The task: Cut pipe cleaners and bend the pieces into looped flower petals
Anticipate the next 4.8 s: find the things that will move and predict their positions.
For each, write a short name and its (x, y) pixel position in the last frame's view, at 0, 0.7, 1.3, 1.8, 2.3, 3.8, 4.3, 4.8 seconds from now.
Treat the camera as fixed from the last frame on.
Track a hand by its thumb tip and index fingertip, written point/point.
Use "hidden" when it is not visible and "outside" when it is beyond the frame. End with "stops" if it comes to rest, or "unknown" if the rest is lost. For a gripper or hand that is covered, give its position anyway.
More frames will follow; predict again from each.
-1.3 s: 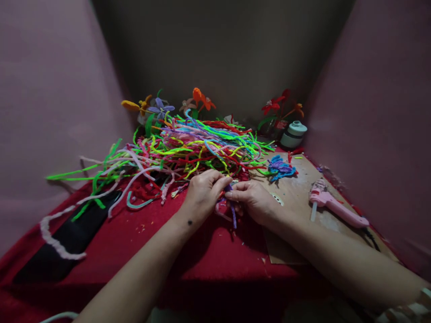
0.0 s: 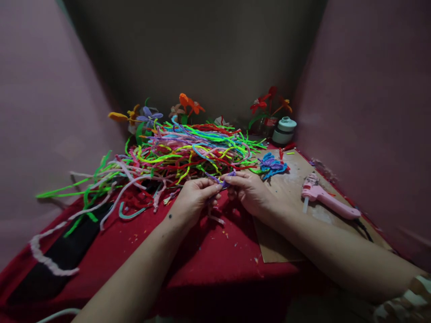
purple pipe cleaner: (223, 182) (219, 183) (219, 182) (219, 183) (222, 181) (220, 186) (226, 183) (218, 194)
left hand: (225, 186)/(220, 193) (222, 187)/(217, 194) (220, 185)/(218, 189) (220, 186)/(216, 191) (219, 181)/(217, 187) (218, 185)/(220, 190) (218, 193)/(218, 197) (214, 184)/(220, 196)
right hand: (227, 180)/(226, 181) (223, 180)/(225, 187) (221, 184)/(225, 185) (222, 183)/(223, 182) (223, 177)/(228, 182) (221, 185)/(226, 191) (223, 190)/(224, 194) (222, 192)/(225, 193)

